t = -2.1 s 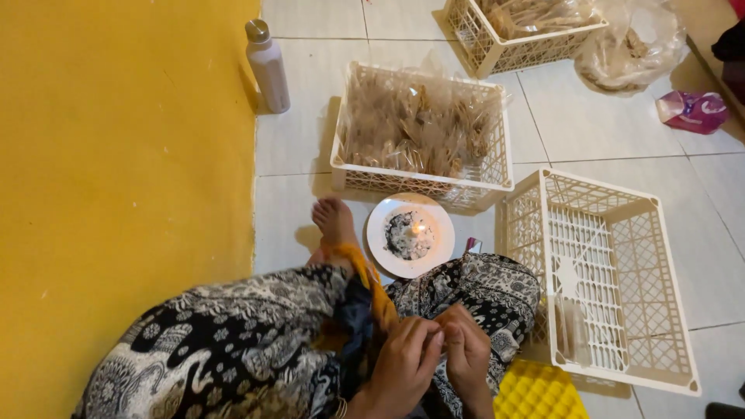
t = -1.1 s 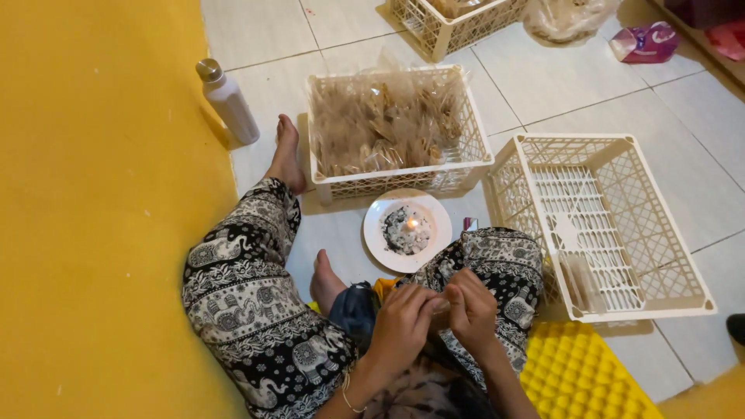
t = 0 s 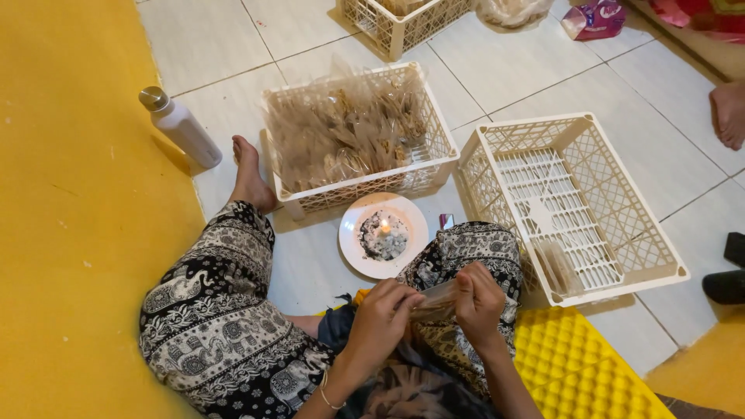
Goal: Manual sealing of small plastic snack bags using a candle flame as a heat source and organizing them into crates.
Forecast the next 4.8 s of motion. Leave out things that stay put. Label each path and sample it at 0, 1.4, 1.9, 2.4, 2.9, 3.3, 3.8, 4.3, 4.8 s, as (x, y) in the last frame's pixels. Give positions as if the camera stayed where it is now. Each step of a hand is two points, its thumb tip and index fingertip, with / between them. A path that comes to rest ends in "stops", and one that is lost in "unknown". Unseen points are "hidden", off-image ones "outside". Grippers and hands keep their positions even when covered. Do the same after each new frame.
small clear plastic snack bag: (434, 304) (421, 301) (408, 304) (424, 312) (429, 312) (427, 311) (431, 308) (437, 305) (441, 306)
left hand: (419, 298)/(421, 297) (393, 291)/(393, 296) (376, 286)/(383, 294) (417, 303)/(422, 299) (423, 301)/(421, 311) (414, 303)/(413, 309) (403, 300)/(407, 304) (402, 292)/(405, 300) (403, 291)/(405, 301)
right hand: (460, 275)/(453, 291) (455, 277)/(447, 296) (445, 284)/(435, 301) (427, 291)/(419, 308) (437, 291)/(429, 306) (443, 290)/(438, 306) (462, 283)/(452, 297) (472, 282)/(461, 295) (477, 285)/(464, 299)

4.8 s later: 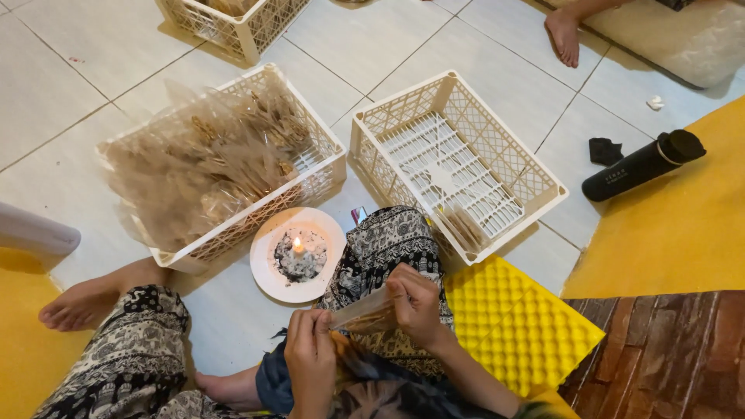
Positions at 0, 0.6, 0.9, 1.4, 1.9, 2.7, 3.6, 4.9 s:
small clear plastic snack bag: (364, 314) (359, 317) (370, 320) (370, 321) (375, 331) (365, 339) (366, 322) (328, 309)
left hand: (322, 315)/(329, 323) (314, 315)/(322, 317) (365, 312)/(361, 302) (373, 315)/(371, 316) (370, 314)/(374, 322) (355, 333)/(359, 340) (333, 328)/(334, 344) (290, 292)/(302, 295)
right hand: (390, 282)/(385, 298) (389, 284)/(384, 300) (370, 299)/(370, 315) (372, 299)/(373, 314) (374, 306)/(373, 316) (358, 317)/(370, 330) (382, 289)/(381, 302) (336, 270)/(332, 279)

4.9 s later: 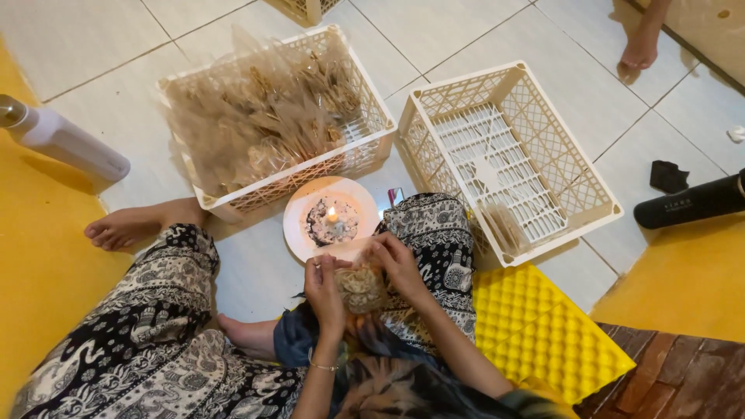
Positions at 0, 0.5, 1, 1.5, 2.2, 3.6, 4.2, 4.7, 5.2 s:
small clear plastic snack bag: (359, 279) (341, 277) (335, 272) (332, 264) (332, 264) (334, 259) (349, 266) (355, 271) (356, 270)
left hand: (325, 255)/(334, 260) (307, 247)/(308, 247) (294, 246)/(300, 246) (299, 247)/(298, 242) (299, 245)/(299, 239) (304, 241)/(303, 236) (314, 240)/(316, 239) (325, 242)/(326, 240) (327, 240)/(331, 240)
right hand: (373, 243)/(366, 251) (348, 235)/(343, 242) (336, 230)/(331, 236) (331, 226)/(328, 232) (330, 224)/(327, 227) (342, 222)/(336, 229) (357, 222)/(351, 232) (373, 226)/(368, 232) (375, 228)/(373, 228)

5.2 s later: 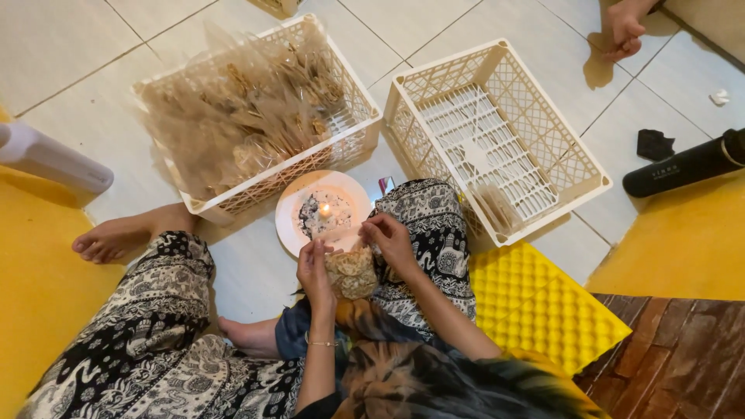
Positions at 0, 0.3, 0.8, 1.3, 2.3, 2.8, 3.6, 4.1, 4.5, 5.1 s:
left hand: (317, 240)/(322, 240) (318, 241)/(321, 239) (318, 239)/(321, 239) (315, 240)/(320, 240) (313, 243)/(317, 241) (312, 242)/(315, 241) (311, 243)/(315, 242) (311, 240)/(315, 240) (344, 237)/(337, 226) (345, 241)/(343, 243)
right hand: (365, 224)/(363, 224) (365, 224)/(362, 224) (363, 224)/(361, 225) (358, 223)/(358, 218) (362, 220)/(358, 220) (363, 221)/(358, 226) (359, 222)/(355, 222) (364, 219)/(356, 227) (352, 227)/(345, 232) (350, 232)/(343, 237)

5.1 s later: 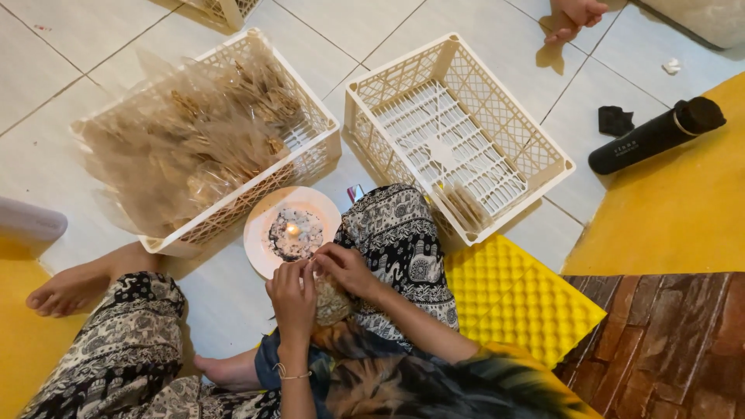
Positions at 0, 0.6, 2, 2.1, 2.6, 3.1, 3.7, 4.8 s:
small clear plastic snack bag: (329, 298) (323, 296) (317, 293) (317, 293) (315, 294) (317, 293) (322, 295) (308, 284)
left hand: (312, 264)/(310, 266) (298, 271)/(301, 272) (270, 275)/(276, 275) (269, 274)/(275, 275) (260, 276)/(248, 274) (244, 282)/(274, 271) (277, 278)/(283, 274) (276, 269)/(275, 267)
right hand: (316, 254)/(311, 260) (319, 255)/(314, 260) (322, 251)/(317, 257) (323, 251)/(317, 257) (322, 252)/(315, 258) (322, 248)/(316, 255) (317, 241)/(312, 251) (308, 236)/(303, 244)

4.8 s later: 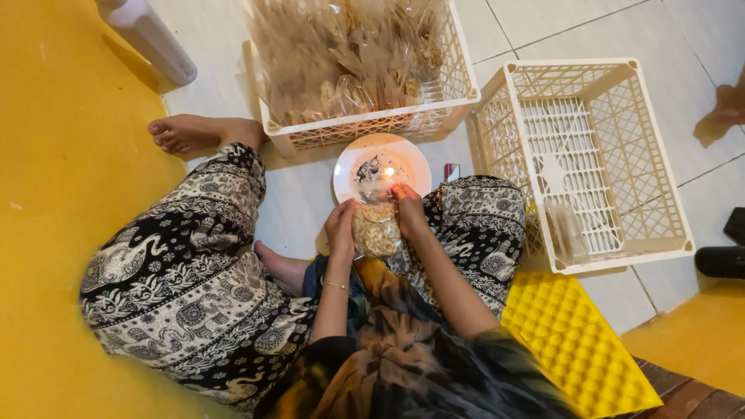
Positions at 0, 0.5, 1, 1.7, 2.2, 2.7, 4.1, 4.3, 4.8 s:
small clear plastic snack bag: (375, 227) (377, 223) (377, 220) (380, 219) (383, 229) (389, 233) stops
left hand: (356, 200)/(352, 198) (356, 196)/(353, 195) (357, 195)/(353, 191) (360, 194)/(355, 189) (358, 192)/(360, 194) (372, 195)/(373, 195) stops
right hand: (394, 186)/(387, 190) (394, 182)/(386, 188) (393, 181)/(386, 187) (399, 181)/(391, 187) (403, 185)/(398, 195) (410, 183)/(406, 191) (412, 186)/(405, 191) (412, 185)/(404, 190) (411, 188)/(405, 184)

